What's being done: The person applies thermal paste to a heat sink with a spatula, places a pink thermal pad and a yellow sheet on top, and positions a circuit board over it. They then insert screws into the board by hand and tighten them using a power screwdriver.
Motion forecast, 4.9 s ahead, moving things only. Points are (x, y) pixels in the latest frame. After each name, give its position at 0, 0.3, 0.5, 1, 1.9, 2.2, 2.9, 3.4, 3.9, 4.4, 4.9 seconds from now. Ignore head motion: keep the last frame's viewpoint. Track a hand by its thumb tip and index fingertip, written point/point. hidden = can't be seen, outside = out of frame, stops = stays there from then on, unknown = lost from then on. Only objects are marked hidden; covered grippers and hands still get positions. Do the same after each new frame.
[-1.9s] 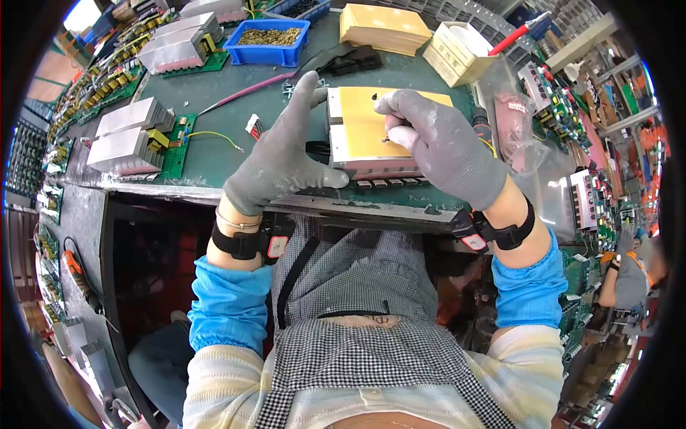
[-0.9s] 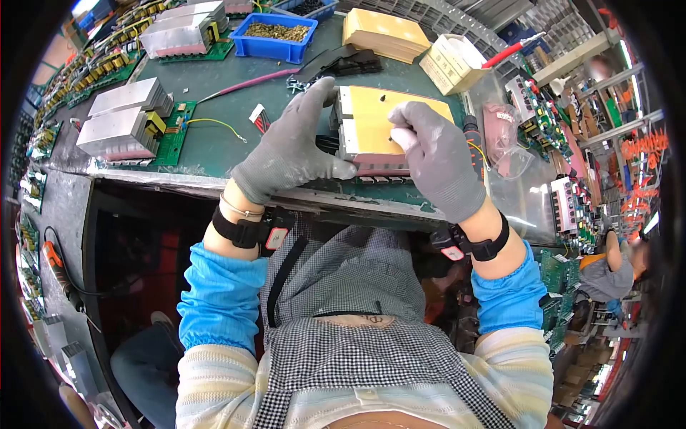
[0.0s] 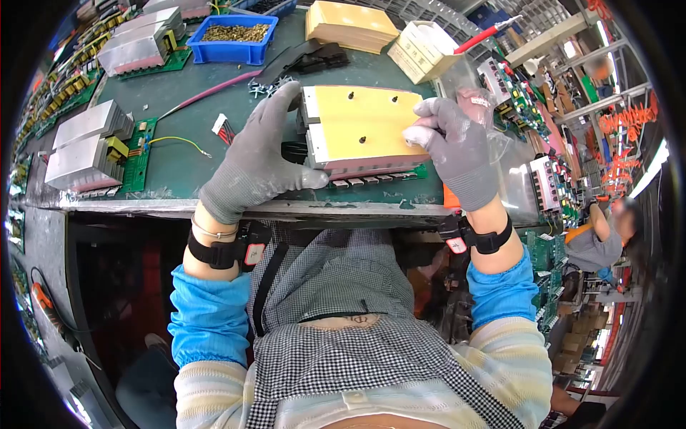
green circuit board with red capacitors: hidden hidden hidden (565, 267) (562, 247) (567, 218) (580, 151) (410, 109) (403, 94) stops
small black plastic spacer: (408, 142) (401, 137) (403, 140) hidden hidden hidden (451, 142) hidden hidden hidden hidden
left hand: (324, 179)/(296, 86) (324, 180)/(296, 87) (326, 181)/(294, 88) (346, 193)/(296, 72) (526, 250)/(519, 252) (517, 221)/(516, 218) (485, 203)/(462, 173) (383, 165)/(329, 27) (371, 167)/(344, 62) (366, 171)/(341, 64) (356, 169)/(336, 69)
right hand: (411, 132)/(419, 111) (403, 134)/(409, 124) (405, 137)/(412, 129) (527, 205)/(520, 190) (513, 266)/(505, 257) (532, 275)/(517, 240) (579, 208)/(552, 135) (467, 147)/(440, 70) (448, 147)/(416, 78) (434, 166)/(412, 77) (427, 164)/(409, 76)

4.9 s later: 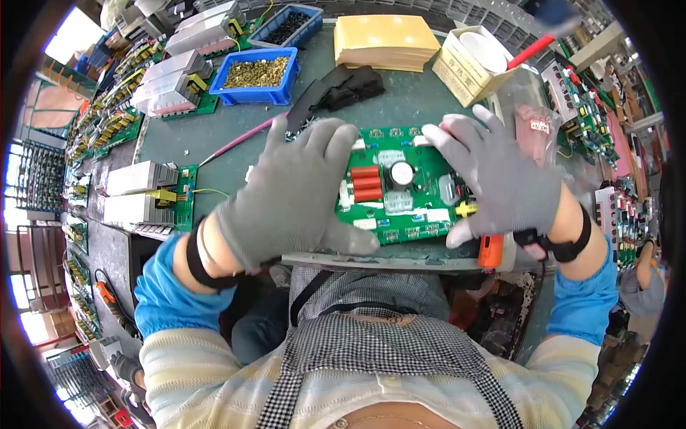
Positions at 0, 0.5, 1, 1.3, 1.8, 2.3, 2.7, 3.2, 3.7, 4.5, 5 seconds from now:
green circuit board with red capacitors: (402, 186) (412, 205) (411, 207) (398, 195) (389, 191) (396, 192) (396, 191) (403, 190) (414, 183) (461, 164) (409, 187)
aluminium heat sink assembly: hidden hidden hidden hidden hidden (376, 201) (376, 198) (375, 198) (352, 199) stops
left hand: (362, 247)/(343, 131) (363, 249)/(345, 137) (369, 255)/(345, 138) (363, 252)/(341, 136) (365, 252)/(338, 135) (339, 257)/(304, 141) (339, 261)/(300, 144) (337, 266)/(301, 145) (334, 265)/(282, 154) (329, 225)/(297, 178) (333, 257)/(293, 160)
right hand: (449, 235)/(435, 126) (451, 237)/(435, 129) (448, 232)/(430, 130) (452, 235)/(431, 129) (422, 256)/(391, 138) (419, 243)/(391, 141) (426, 242)/(390, 139) (431, 240)/(386, 146) (412, 250)/(385, 145) (435, 265)/(412, 129) (417, 258)/(366, 147)

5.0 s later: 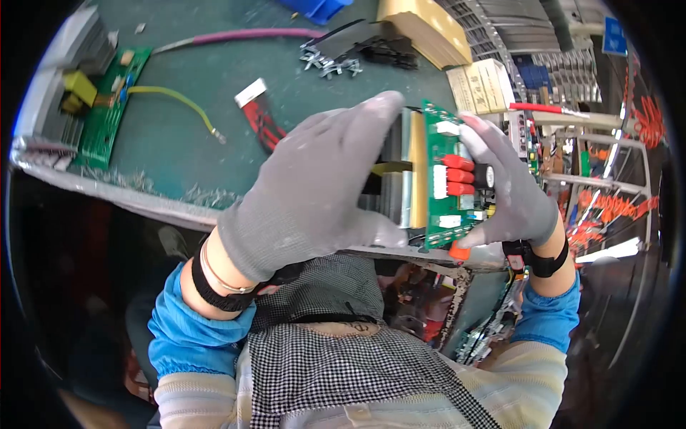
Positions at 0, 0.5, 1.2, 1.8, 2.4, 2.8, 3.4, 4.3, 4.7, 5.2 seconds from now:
aluminium heat sink assembly: (399, 174) (444, 177) (436, 178) hidden hidden hidden hidden hidden hidden hidden
left hand: (396, 243)/(395, 99) (408, 251)/(398, 105) (412, 254)/(386, 102) (441, 251)/(463, 110) (425, 232)/(450, 98) (424, 233)/(447, 101) (426, 232)/(456, 106) (430, 233)/(465, 117) (439, 236)/(469, 117) (431, 228)/(465, 108)
right hand: (461, 248)/(463, 129) (465, 234)/(470, 133) (459, 226)/(466, 142) (457, 230)/(472, 136) (452, 220)/(468, 128) (476, 235)/(516, 136) (461, 230)/(491, 143) (452, 226)/(478, 123) (458, 233)/(482, 132) (509, 212)/(592, 137)

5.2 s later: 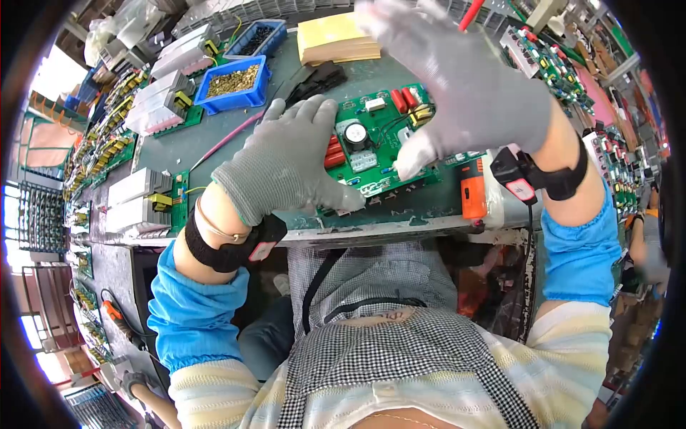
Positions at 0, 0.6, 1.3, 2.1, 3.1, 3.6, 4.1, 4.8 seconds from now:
left hand: (350, 200)/(323, 99) (352, 202)/(323, 108) (352, 203)/(329, 104) (345, 210)/(316, 115) (370, 190)/(343, 109) (377, 193)/(352, 97) (344, 213)/(319, 109) (344, 205)/(315, 113)
right hand: (400, 147)/(364, 9) (388, 186)/(353, 74) (386, 198)/(356, 103) (385, 194)/(344, 100) (411, 181)/(371, 91) (410, 183)/(371, 85) (397, 194)/(361, 95) (393, 197)/(360, 100)

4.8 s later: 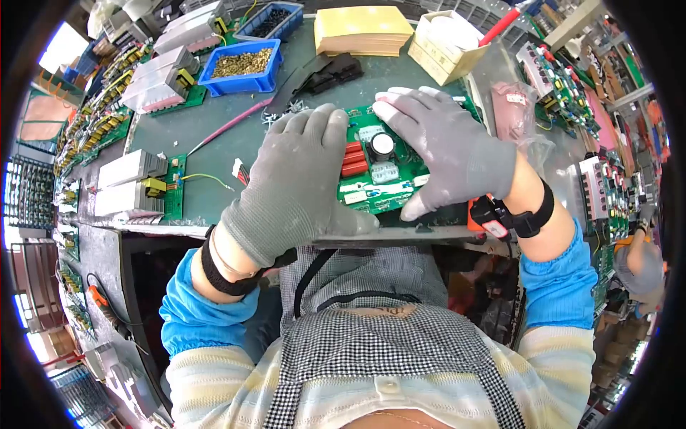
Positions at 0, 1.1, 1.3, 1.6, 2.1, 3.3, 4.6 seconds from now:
green circuit board with red capacitors: (383, 157) (445, 75) (613, 87) (596, 149) (553, 163) (504, 169) (423, 201)
small black plastic spacer: hidden hidden hidden hidden (552, 105) hidden (458, 135)
small black plastic spacer: hidden hidden hidden hidden (598, 64) hidden (523, 127)
small black plastic spacer: hidden hidden hidden hidden (592, 176) (569, 168) (474, 219)
left hand: (357, 209)/(337, 109) (275, 227)/(220, 130) (280, 213)/(239, 129) (375, 246)/(330, 121) (460, 250)/(493, 189) (375, 186)/(433, 145) (256, 204)/(334, 151)
right hand: (407, 205)/(385, 102) (472, 170)/(440, 8) (640, 180)/(618, 116) (637, 175)/(589, 84) (615, 183)/(524, 86) (613, 210)/(525, 87) (533, 141)/(526, 118)

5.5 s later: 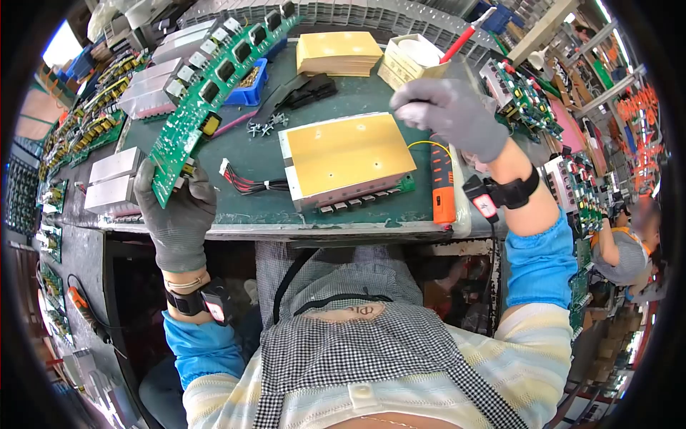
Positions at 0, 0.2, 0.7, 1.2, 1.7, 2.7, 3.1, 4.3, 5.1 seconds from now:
green circuit board with red capacitors: (209, 97) (218, 109) (219, 119) (225, 127) (235, 123) (264, 152) (192, 127) (202, 142) (269, 169)
small black plastic spacer: hidden hidden hidden hidden (219, 96) (263, 117) hidden (189, 105) (286, 120)
small black plastic spacer: (376, 123) (361, 126) (362, 127) (364, 126) hidden hidden hidden (345, 126) hidden
small black plastic spacer: hidden hidden hidden hidden (293, 69) (346, 70) (316, 130) (307, 134) hidden
small black plastic spacer: hidden hidden hidden hidden (254, 112) (292, 158) hidden (232, 126) (313, 168)
left hand: (146, 168)/(167, 147) (156, 175)/(176, 157) (157, 180)/(179, 158) (160, 183)/(183, 164) (157, 180)/(186, 155) (164, 188)/(202, 154) (133, 198)/(159, 176) (134, 209)/(166, 155) (178, 185)/(231, 144)
right hand: (404, 116)/(400, 114) (368, 125)/(361, 121) (365, 124)/(357, 114) (363, 120)/(355, 113) (365, 126)/(356, 117) (361, 72)/(353, 74) (329, 127)/(324, 122) (370, 80)/(375, 74) (328, 168)/(326, 160)

